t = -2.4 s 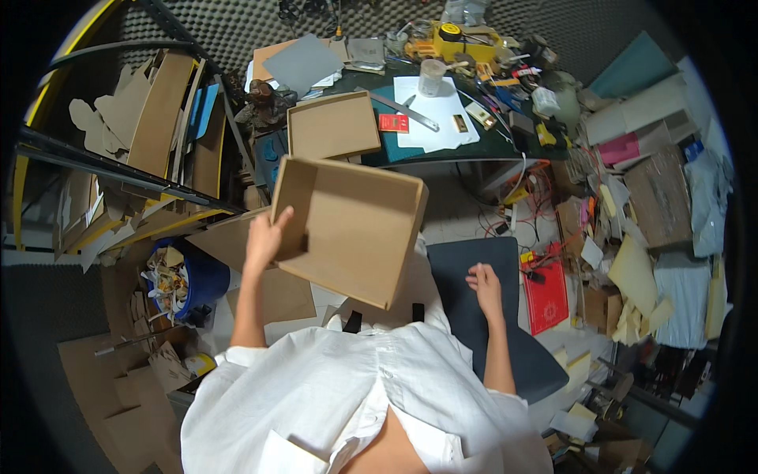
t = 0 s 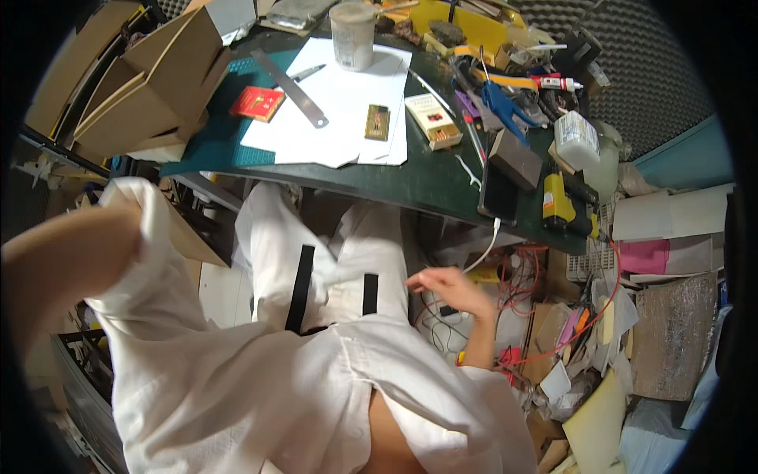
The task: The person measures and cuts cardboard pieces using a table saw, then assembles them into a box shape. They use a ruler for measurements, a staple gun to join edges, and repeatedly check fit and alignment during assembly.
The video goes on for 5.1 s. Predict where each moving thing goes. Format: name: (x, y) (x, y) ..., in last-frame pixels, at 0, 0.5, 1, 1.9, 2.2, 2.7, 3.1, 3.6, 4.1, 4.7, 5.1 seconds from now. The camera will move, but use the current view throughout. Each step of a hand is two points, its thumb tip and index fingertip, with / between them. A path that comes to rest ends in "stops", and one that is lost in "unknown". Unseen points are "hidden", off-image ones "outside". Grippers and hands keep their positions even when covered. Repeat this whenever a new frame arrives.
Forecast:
small red packet: (257, 103) (257, 103) (257, 103) (505, 30) hidden hidden hidden (517, 19) stops
right hand: (423, 277)/(414, 281) outside (544, 33)/outside (511, 36)/(523, 41) (548, 25)/(559, 34) outside outside outside outside outside outside

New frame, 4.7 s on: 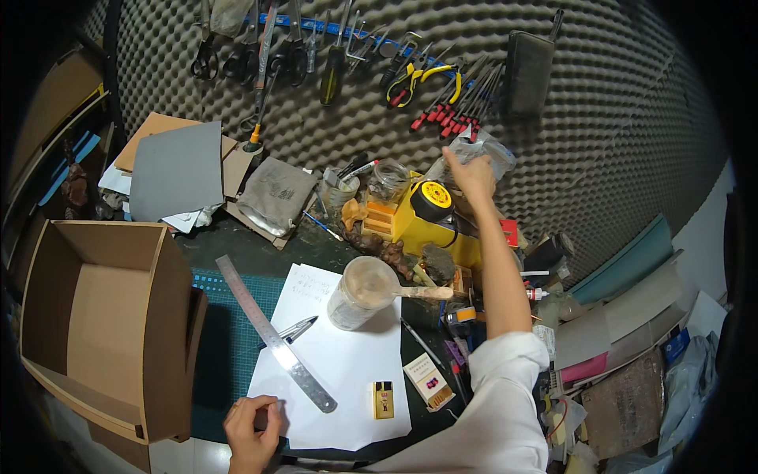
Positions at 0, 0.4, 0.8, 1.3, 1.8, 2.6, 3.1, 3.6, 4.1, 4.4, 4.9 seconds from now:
steel ruler: (271, 337) (271, 337) (271, 337) (271, 337) (277, 345) (215, 305) (227, 328) stops
blue drawing compass: (295, 331) (295, 331) (295, 331) (295, 331) (295, 331) (282, 330) (381, 412) (410, 423) (549, 274) (509, 219) (493, 223)
left hand: (271, 406)/(269, 404) (270, 405)/(264, 402) (265, 403)/(262, 397) (270, 402)/(269, 398) (305, 403)/(315, 374) (270, 332)/(268, 327) (388, 426)/(372, 411) (409, 430)/(416, 401) (333, 421)/(337, 401) (282, 402)/(282, 391) (287, 404)/(285, 396)
right hand: (447, 150)/(473, 167) (478, 157)/(485, 155) (479, 154)/(485, 154) (491, 165)/(491, 172) (440, 316)/(450, 308) (350, 377)/(349, 361) (384, 426)/(386, 415) (407, 432)/(402, 426) (538, 280)/(542, 283) (504, 224)/(513, 226) (485, 230)/(495, 228)

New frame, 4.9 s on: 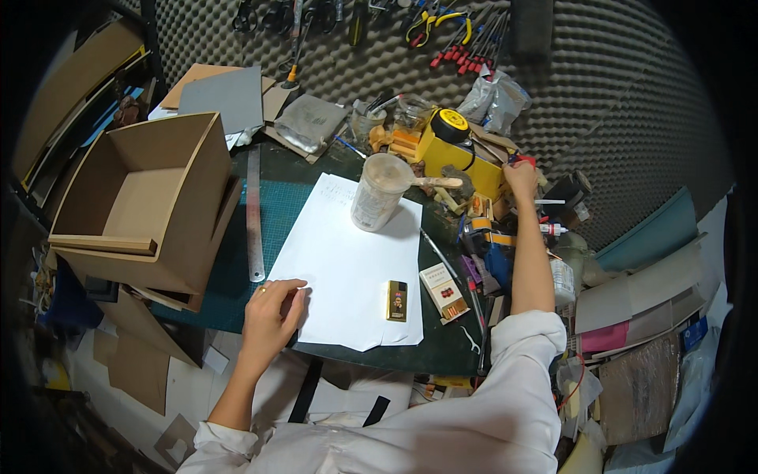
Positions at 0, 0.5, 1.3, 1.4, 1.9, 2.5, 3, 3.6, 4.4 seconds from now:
gold lighter: (397, 301) (397, 301) (398, 293) (401, 289) (418, 285) (423, 291) stops
right hand: (505, 164)/(515, 165) (502, 159)/(512, 163) (392, 307)/(392, 289) (396, 302)/(396, 286) (421, 308)/(420, 294) (474, 329)/(477, 326) (408, 370)/(410, 360) (234, 417)/(223, 400) (271, 399)/(265, 393)

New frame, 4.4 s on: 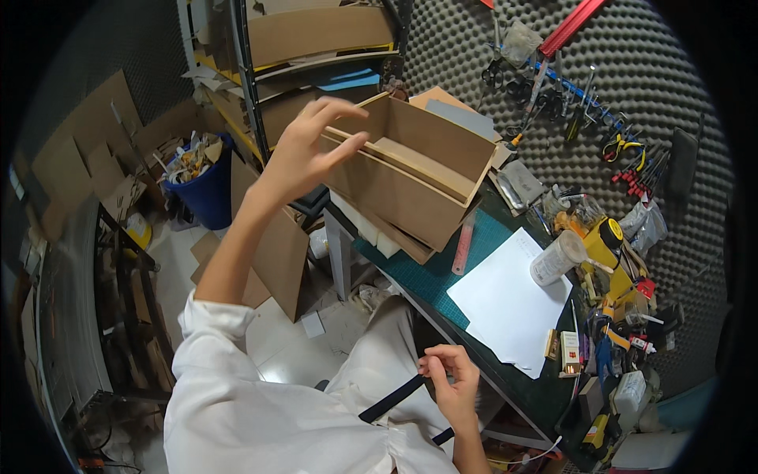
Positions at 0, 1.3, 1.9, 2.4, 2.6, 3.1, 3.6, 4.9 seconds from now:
stack of cardboard panels: (409, 164) (508, 231) (511, 305) (509, 309) (493, 283) (506, 298) stops
clear plastic cup lid: (572, 246) (572, 246) (572, 246) (572, 246) (572, 246) (570, 243) (569, 243) (584, 229)
left hand: (361, 139)/(360, 115) (460, 217)/(458, 198) (495, 298)/(494, 282) (492, 302)/(487, 283) (482, 281)/(478, 267) (491, 296)/(482, 285) stops
right hand: (431, 358)/(430, 351) (575, 299)/(560, 271) (532, 309)/(538, 292) (536, 314)/(535, 300) (569, 279)/(584, 260) (568, 257)/(572, 253) (572, 258)/(573, 253) (597, 226)/(593, 231)

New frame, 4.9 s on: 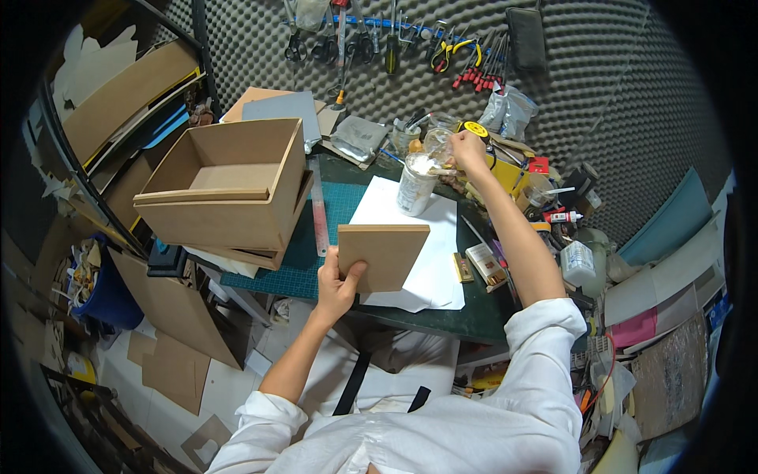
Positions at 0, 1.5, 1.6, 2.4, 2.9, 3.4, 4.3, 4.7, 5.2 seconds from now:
stack of cardboard panels: (380, 256) (353, 271) (355, 272) (388, 272) stops
clear plastic cup lid: (439, 145) (459, 214) stops
yellow pneumatic staple gun: hidden (569, 318) (567, 316) (593, 389) (550, 378) (554, 385) (541, 389) (581, 393) (553, 383)
left hand: (363, 261)/(352, 256) (350, 251)/(338, 247) (350, 250)/(336, 237) (555, 401)/(583, 349) (508, 396)/(535, 347) (486, 413)/(519, 364) (511, 357)/(529, 362) (517, 351)/(509, 352) (503, 182)/(503, 180)
right hand: (451, 135)/(450, 142) (575, 341)/(580, 313) (570, 338)/(575, 307) (609, 397)/(586, 409) (566, 384)/(549, 386) (578, 387)/(557, 402) (563, 381)/(556, 390) (596, 387)/(589, 393) (555, 382)/(556, 385)

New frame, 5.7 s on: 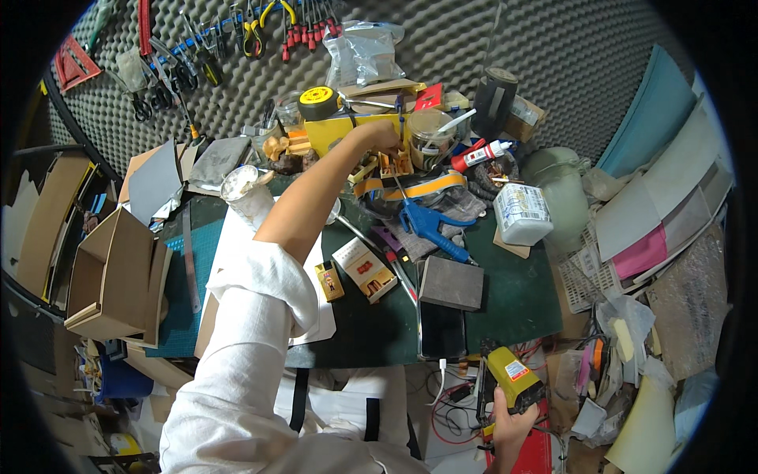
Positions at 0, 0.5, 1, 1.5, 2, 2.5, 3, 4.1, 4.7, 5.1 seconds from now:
yellow pneumatic staple gun: (509, 382) (509, 381) (507, 380) (508, 381) (506, 379) (505, 380) (502, 381) (503, 381) (505, 379) (543, 427)
left hand: (393, 153)/(397, 151) (383, 154)/(387, 151) (386, 160)/(387, 151) (385, 156)/(386, 153) (386, 153)/(386, 150) (384, 156)/(384, 153) (379, 164)/(380, 155) (380, 156)/(384, 151) (363, 118)/(356, 114) (357, 343)/(359, 328)
right hand: (497, 392)/(507, 383) (498, 392)/(512, 382) (492, 394)/(501, 388) (492, 392)/(504, 386) (491, 391)/(501, 385) (493, 390)/(501, 384) (486, 392)/(504, 388) (486, 393)/(506, 388) (497, 384)/(504, 381) (568, 437)/(528, 450)

